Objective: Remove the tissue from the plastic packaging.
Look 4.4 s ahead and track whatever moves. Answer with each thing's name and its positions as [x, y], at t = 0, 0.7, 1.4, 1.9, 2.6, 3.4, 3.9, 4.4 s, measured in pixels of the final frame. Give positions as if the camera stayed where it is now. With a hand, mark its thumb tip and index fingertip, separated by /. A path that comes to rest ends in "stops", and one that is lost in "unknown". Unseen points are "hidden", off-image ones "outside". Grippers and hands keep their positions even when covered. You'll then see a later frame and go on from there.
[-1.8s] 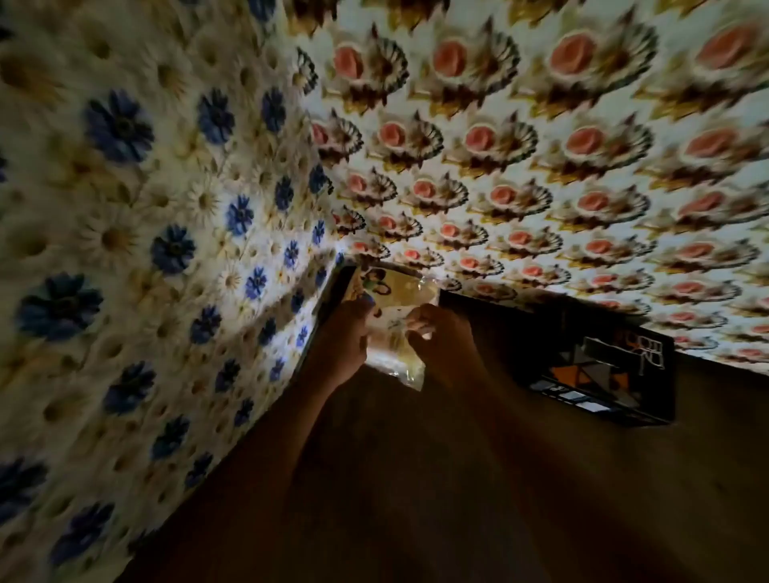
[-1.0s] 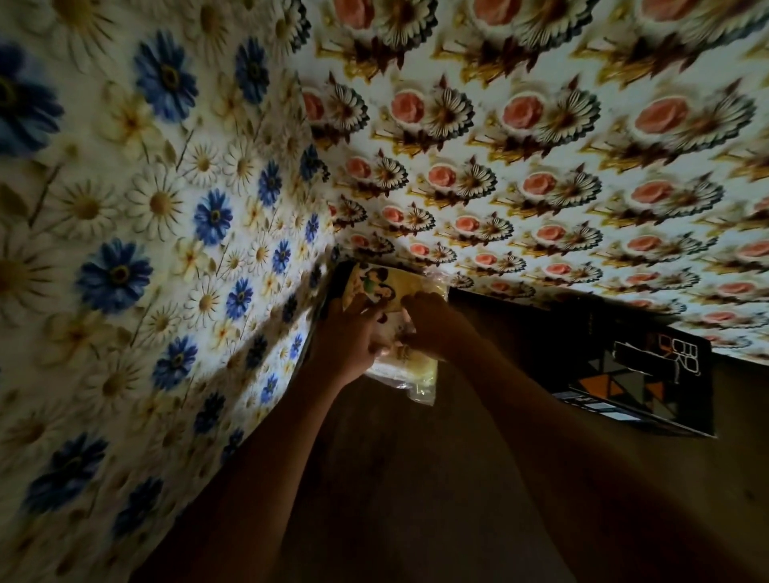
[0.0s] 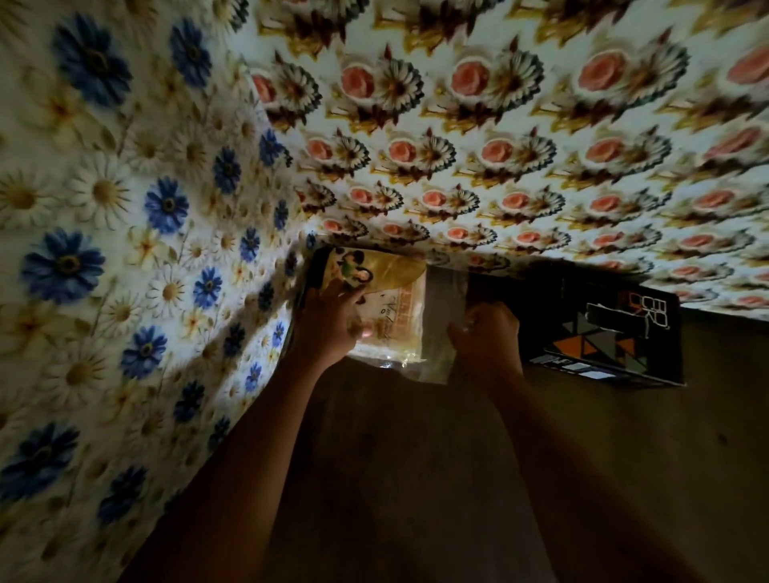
clear and yellow plastic packaging: [387, 313] [387, 333] [385, 391] [389, 398] [384, 401] [396, 404] [360, 392] [350, 381]
stack of white tissues with orange border: [379, 313] [377, 335] [374, 390] [373, 392] [373, 399] [385, 402] [402, 401] [432, 413]
left hand: [368, 330]/[363, 285] [369, 329]/[338, 312] [351, 394]/[342, 374] [355, 396]/[348, 377] [346, 406]/[349, 390] [356, 390]/[361, 378] [298, 347]/[305, 366] [349, 402]/[343, 368]
right hand: [455, 328]/[465, 325] [434, 331]/[426, 332] [454, 398]/[458, 378] [477, 383]/[459, 397] [434, 387]/[438, 378] unknown

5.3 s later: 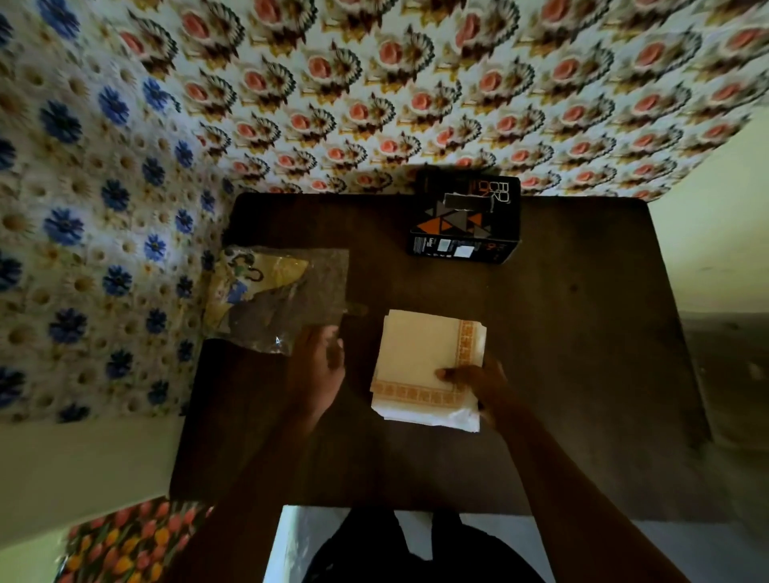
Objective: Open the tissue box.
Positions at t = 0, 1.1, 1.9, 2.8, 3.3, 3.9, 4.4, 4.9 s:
stack of white tissues with orange border: [429, 368] [427, 390] stops
black tissue box with triangle pattern: [466, 220] [466, 220] [451, 255] [453, 250] [452, 254] [462, 257] [490, 253] [505, 256]
left hand: [340, 342]/[335, 327] [422, 279]/[404, 262] [407, 243]/[395, 236] [408, 244]/[395, 232] [409, 242]/[396, 230] [453, 255]/[414, 243] [473, 281]/[463, 238] [473, 211]/[457, 209]
right hand: [439, 379]/[442, 361] [497, 276]/[500, 291] [509, 268]/[512, 257] [515, 254]/[516, 220] [517, 281]/[547, 256] [523, 265]/[520, 253] [541, 255]/[536, 247] [565, 229]/[547, 200]

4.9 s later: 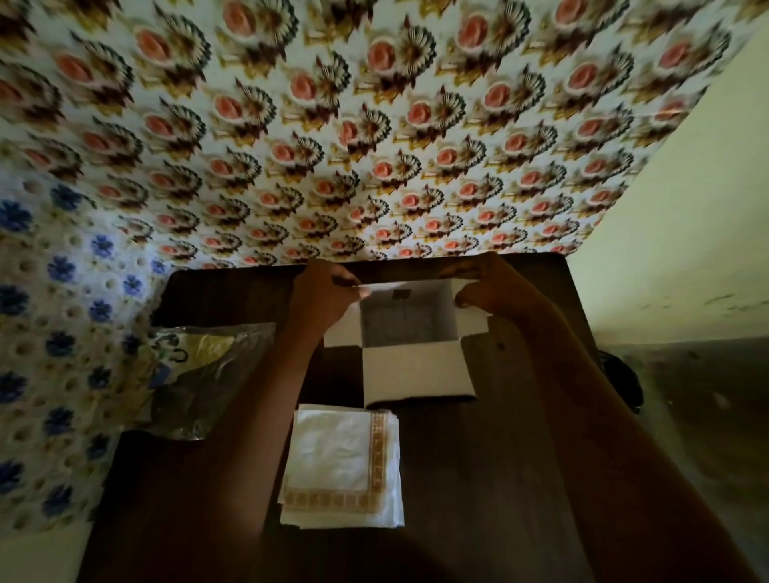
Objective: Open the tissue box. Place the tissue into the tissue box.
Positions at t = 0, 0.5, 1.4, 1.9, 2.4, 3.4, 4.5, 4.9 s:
stack of white tissues with orange border: [342, 465] [342, 465] [342, 465] [342, 465] [342, 465] [348, 469] [267, 436] [331, 338]
black tissue box with triangle pattern: [408, 327] [405, 302] [391, 297] [382, 311] [350, 330] stops
left hand: [369, 288]/[357, 285] [370, 290]/[360, 284] [382, 338]/[356, 288] [378, 341]/[337, 296] [335, 359]/[305, 346] [340, 477]/[310, 456] [242, 435]/[229, 392] [294, 340]/[289, 309]
right hand: [456, 299]/[439, 273] [447, 280]/[450, 268] [419, 332]/[442, 267] [409, 344]/[438, 279] [453, 354]/[472, 334] [370, 470]/[387, 445] [280, 433]/[293, 392] [350, 374]/[352, 323]

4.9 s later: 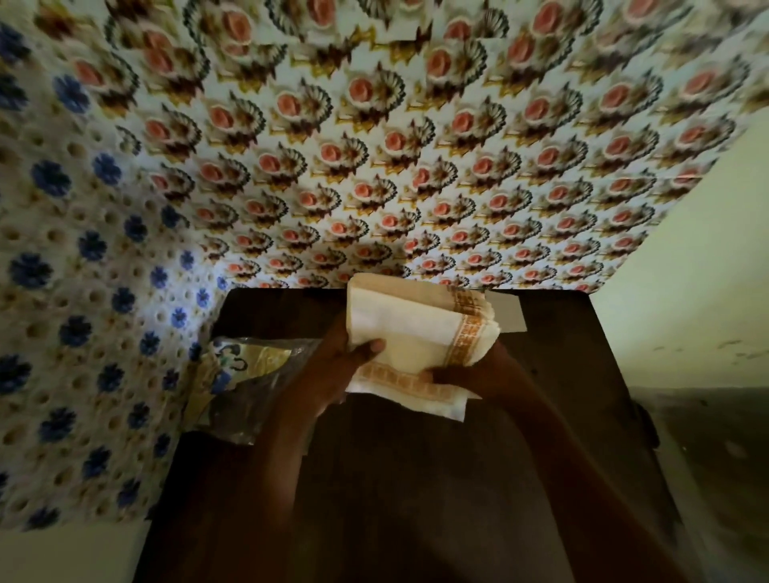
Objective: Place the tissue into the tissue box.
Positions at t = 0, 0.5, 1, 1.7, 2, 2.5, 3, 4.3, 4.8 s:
stack of white tissues with orange border: [416, 341] [458, 272] [454, 278] [459, 294] [461, 296] [458, 302] [456, 302] [455, 313] [451, 314]
left hand: [384, 341]/[375, 316] [430, 298]/[414, 249] [438, 309]/[413, 278] [430, 318]/[414, 278] [431, 324]/[423, 290] [419, 321]/[421, 296] [425, 322]/[411, 291] [427, 327]/[421, 284] [428, 333]/[432, 292]
right hand: [431, 374]/[435, 330] [468, 301]/[479, 269] [476, 304]/[480, 280] [484, 311]/[484, 297] [488, 327]/[488, 307] [492, 337]/[489, 316] [476, 325]/[476, 309] [478, 331]/[472, 287] [478, 339]/[467, 291]

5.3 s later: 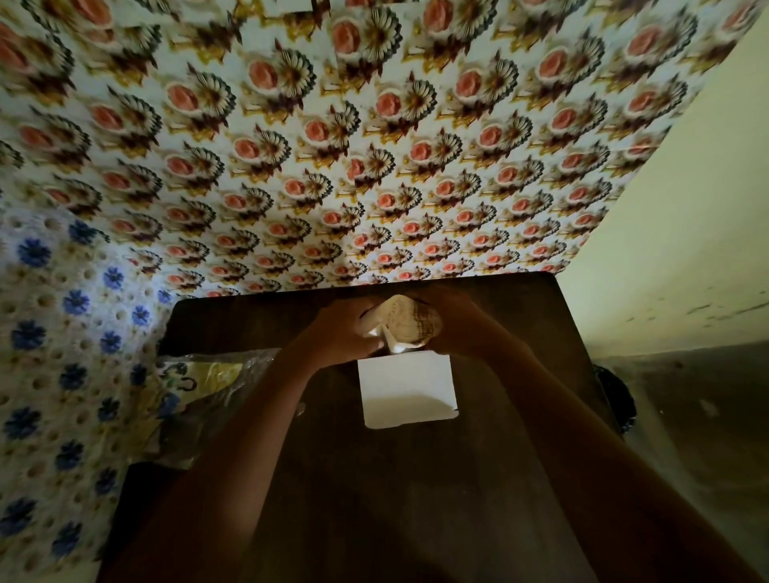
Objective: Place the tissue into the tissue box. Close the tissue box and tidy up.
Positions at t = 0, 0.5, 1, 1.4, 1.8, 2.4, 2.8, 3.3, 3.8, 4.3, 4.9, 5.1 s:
stack of white tissues with orange border: [401, 322] [400, 328] [391, 329] [397, 328] [397, 328] hidden hidden hidden hidden hidden [418, 335] [409, 332]
black tissue box with triangle pattern: [406, 367] [406, 367] [406, 367] [404, 356] [401, 357] [402, 345] [402, 340] [403, 345] [402, 344] [410, 335] [420, 344] [406, 341]
left hand: [379, 345]/[380, 301] [364, 334]/[375, 312] [378, 328]/[357, 292] [361, 324]/[331, 308] [347, 363]/[372, 335] [373, 351]/[355, 311] [376, 338]/[353, 291] [375, 314]/[370, 300] [376, 311]/[360, 296] [390, 356]/[365, 329] [393, 362]/[352, 322] [391, 355]/[348, 329]
right hand: [418, 346]/[410, 294] [422, 342]/[410, 315] [422, 326]/[422, 319] [438, 320]/[465, 292] [437, 345]/[424, 318] [437, 346]/[440, 295] [432, 332]/[438, 288] [430, 321]/[433, 308] [428, 317]/[433, 295] [446, 312]/[442, 333] [453, 350]/[463, 348] [445, 345]/[452, 343]

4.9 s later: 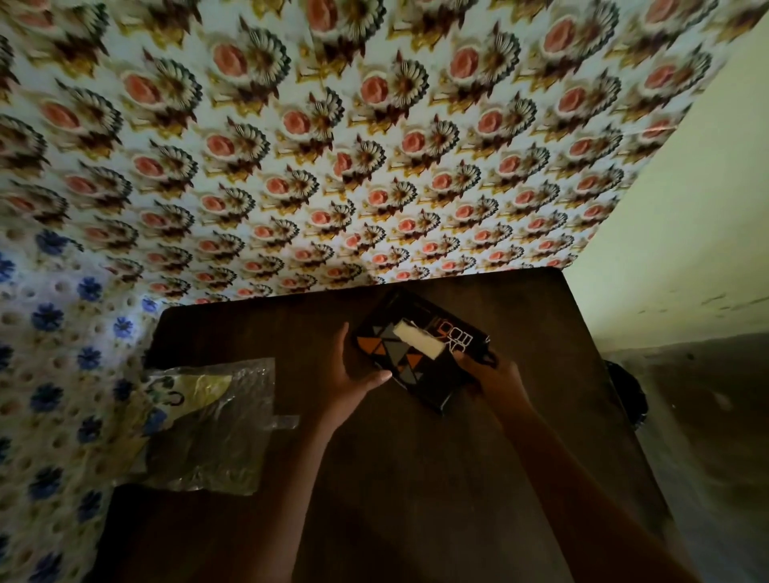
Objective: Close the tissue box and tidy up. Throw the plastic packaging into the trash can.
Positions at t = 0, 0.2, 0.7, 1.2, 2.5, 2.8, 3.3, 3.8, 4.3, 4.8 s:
clear and yellow plastic packaging: [197, 424] [197, 424] [197, 424] [197, 424] [200, 426] [214, 432] [226, 440] [238, 437] [261, 446] [297, 464]
stack of white tissues with orange border: [417, 339] [407, 335] [382, 299] [378, 294] [367, 297] stops
black tissue box with triangle pattern: [419, 349] [405, 346] [382, 308] [377, 303] [369, 306] stops
left hand: [391, 370]/[346, 326] [389, 362]/[343, 333] [374, 326]/[333, 323] [358, 332]/[326, 328] [202, 469]/[171, 466] [224, 444]/[194, 445] [227, 451]/[202, 433] [255, 455]/[237, 442] [257, 453]/[230, 432] [284, 463]/[289, 457]
right hand: [454, 355]/[466, 351] [446, 349]/[453, 346] [424, 306]/[433, 301] [435, 301]/[431, 313] [229, 392]/[230, 367] [245, 440]/[240, 408] [255, 476]/[242, 422] [275, 427]/[270, 411] [273, 444]/[278, 427] [304, 456]/[300, 443]

